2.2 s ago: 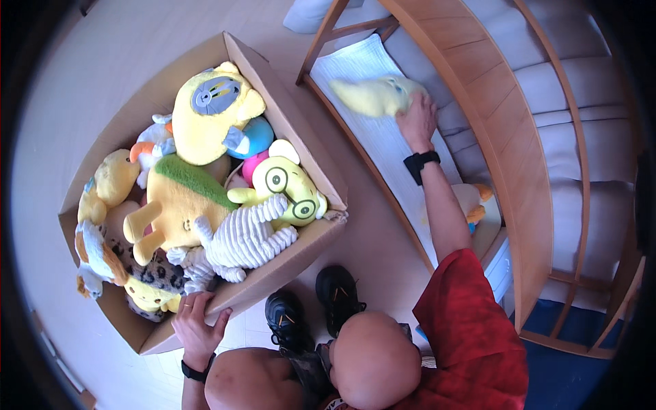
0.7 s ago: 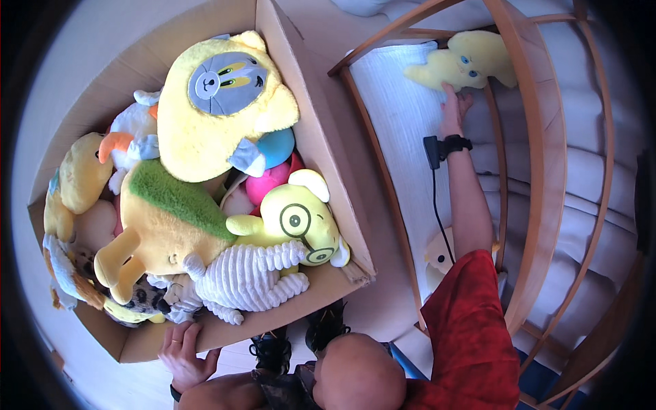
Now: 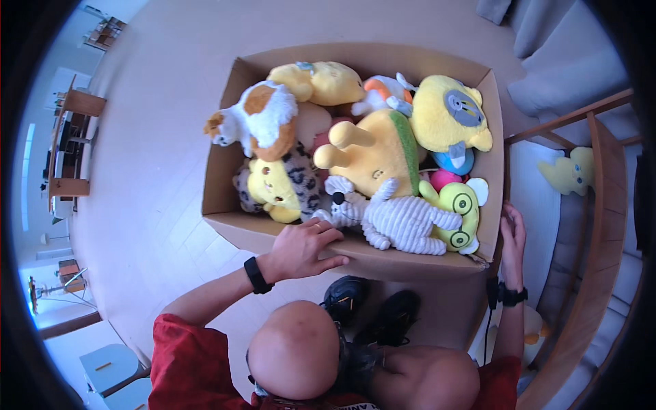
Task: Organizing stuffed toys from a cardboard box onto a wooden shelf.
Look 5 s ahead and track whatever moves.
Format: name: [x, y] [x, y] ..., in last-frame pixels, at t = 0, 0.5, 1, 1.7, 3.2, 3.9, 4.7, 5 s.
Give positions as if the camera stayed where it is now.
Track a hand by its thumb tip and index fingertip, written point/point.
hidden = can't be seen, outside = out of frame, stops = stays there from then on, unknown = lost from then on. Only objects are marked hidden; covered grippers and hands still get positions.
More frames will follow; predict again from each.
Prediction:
white and orange cat plush: [258, 120] [262, 116] [349, 167] [537, 263] [531, 270] [524, 271] [535, 288] [535, 288]
left hand: [341, 258]/[335, 238] [231, 139]/[226, 113] [252, 158]/[268, 108] [354, 277]/[380, 257] [310, 275]/[323, 260] [283, 224]/[288, 208] [288, 75]/[289, 79] [288, 84]/[288, 81]
right hand: [504, 219]/[505, 207] [493, 266]/[503, 249] [454, 278]/[483, 228] [539, 276]/[543, 271] [536, 258]/[549, 244] [536, 256]/[546, 240] [492, 253]/[498, 241] [480, 259]/[483, 250]

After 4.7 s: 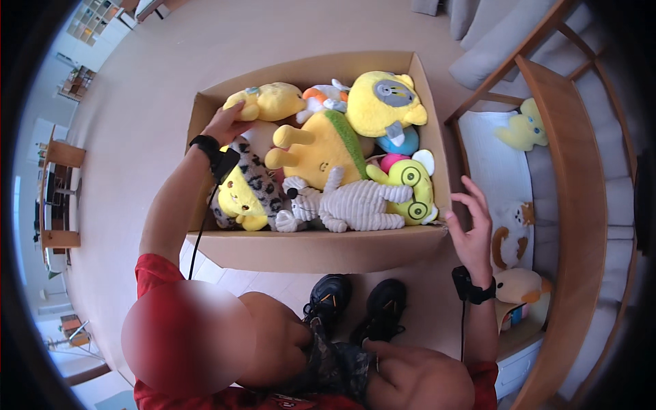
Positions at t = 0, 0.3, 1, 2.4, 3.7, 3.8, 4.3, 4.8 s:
white ribbed dog plush: [348, 205] [348, 205] [348, 205] [513, 180] [531, 174] [531, 174] [534, 179] [526, 177]
left hand: [243, 100]/[246, 104] [244, 108]/[245, 105] [278, 171]/[283, 163] [290, 237]/[287, 207] [281, 254]/[266, 229] [280, 254]/[265, 230] [279, 253]/[266, 230] [282, 243]/[270, 230]
right hand: [452, 214]/[455, 200] [443, 223]/[443, 213] [444, 222]/[444, 213] [502, 192]/[510, 176] [500, 177]/[504, 180] [490, 180]/[506, 179] [496, 182]/[512, 178] [444, 213]/[445, 195]

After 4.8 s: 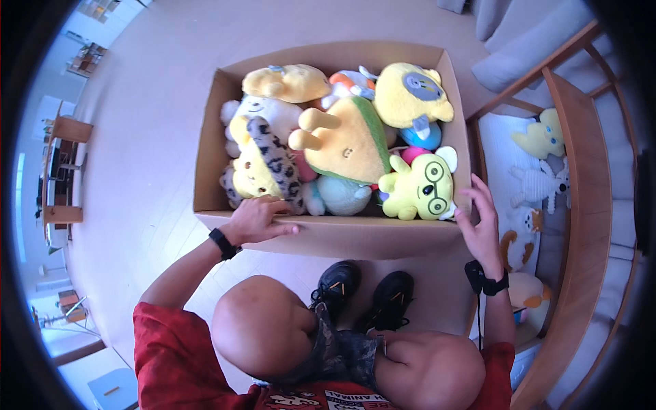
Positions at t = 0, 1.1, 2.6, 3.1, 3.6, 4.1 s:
yellow dog plush with leopard hat: [262, 166] [318, 111] [622, 108] stops
yellow and green triangular plush: [346, 141] [346, 141] [346, 141] [346, 141] [346, 140] [331, 95]
left hand: [296, 228]/[283, 214] [296, 142]/[289, 96] [319, 230]/[301, 217] [326, 226]/[310, 213] [331, 135]/[318, 105] [257, 93]/[276, 85]
right hand: [461, 210]/[463, 192] [358, 212]/[394, 113] [612, 126]/[634, 142] [603, 161]/[608, 159] [494, 202]/[491, 179] [373, 216]/[385, 178]

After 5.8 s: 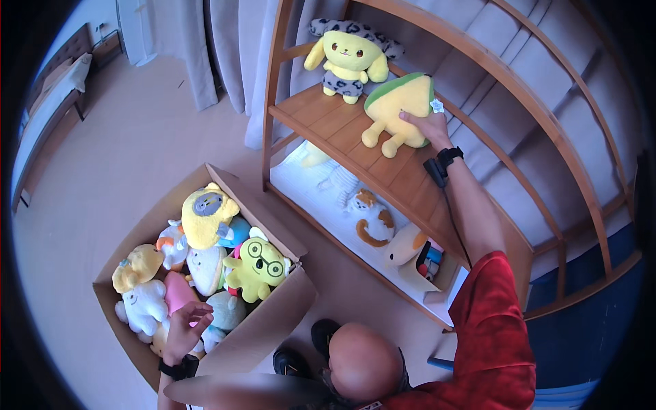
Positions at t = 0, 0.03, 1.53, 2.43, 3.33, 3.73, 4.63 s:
green koala plush with glasses: [257, 265] [257, 265] [271, 229] [458, 152] [455, 152] [456, 153] [461, 150]
left hand: [208, 318]/[207, 310] [209, 319]/[207, 311] [247, 263]/[244, 232] [251, 303]/[252, 290] [204, 314]/[207, 304] [193, 324]/[193, 317] [190, 333]/[190, 323]
right hand: [402, 117]/[413, 102] [401, 117]/[412, 103] [302, 253]/[298, 198] [471, 158]/[476, 136] [501, 156]/[504, 150] [464, 161]/[460, 160] [463, 185]/[465, 173]

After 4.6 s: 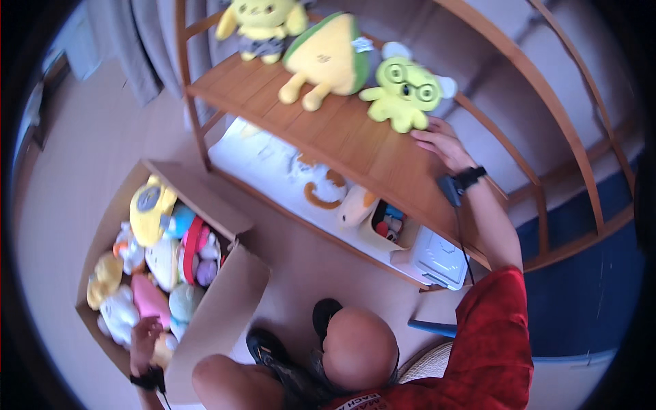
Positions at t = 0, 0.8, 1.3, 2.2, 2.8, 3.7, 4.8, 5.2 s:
yellow dinosaur plush with blue bib: [105, 279] [105, 279] [93, 277] [455, 148] [464, 134] stops
yellow plush with gray cat face: [152, 209] [152, 209] [152, 209] [152, 209] [152, 209] [152, 209] [239, 165] [509, 195]
left hand: [156, 332]/[155, 322] [95, 300]/[99, 305] [91, 304]/[87, 296] [267, 307]/[269, 256] [152, 291]/[151, 280] [134, 278]/[135, 279] [216, 268]/[210, 233] [208, 284]/[212, 264]
right hand: [414, 131]/[418, 118] [403, 189]/[400, 180] [392, 208]/[387, 195] [485, 173]/[490, 124] [482, 142]/[488, 109] [425, 186]/[424, 177] [314, 223]/[313, 119] [520, 214]/[516, 168]

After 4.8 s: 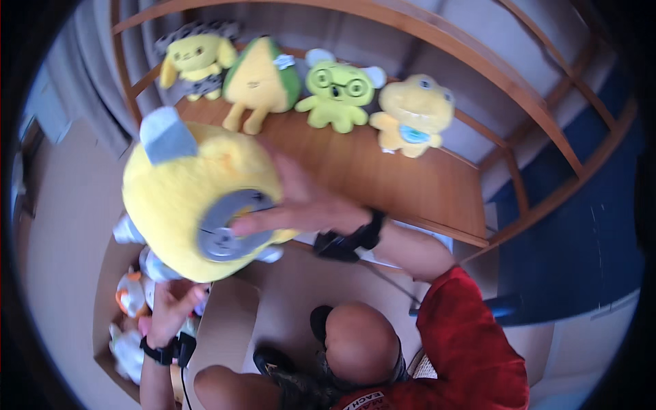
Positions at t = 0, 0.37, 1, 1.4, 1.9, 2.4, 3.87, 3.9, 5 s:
yellow plush with gray cat face: [205, 200] [469, 163] [476, 156] [468, 155] [474, 159] stops
white plush with green bunny hat: [126, 351] [126, 351] [126, 351] [126, 351] [132, 354] [129, 347] outside outside outside
left hand: [196, 292]/[188, 263] [199, 309]/[199, 291] [187, 322]/[186, 309] [156, 332]/[153, 319] [145, 376]/[125, 367] [133, 356]/[133, 358] [215, 366]/[205, 360] stops
right hand: [245, 236]/[232, 149] [484, 179]/[469, 134] [491, 158]/[484, 126] [488, 143]/[487, 115] [386, 211]/[378, 201] [338, 224]/[332, 214] outside outside outside

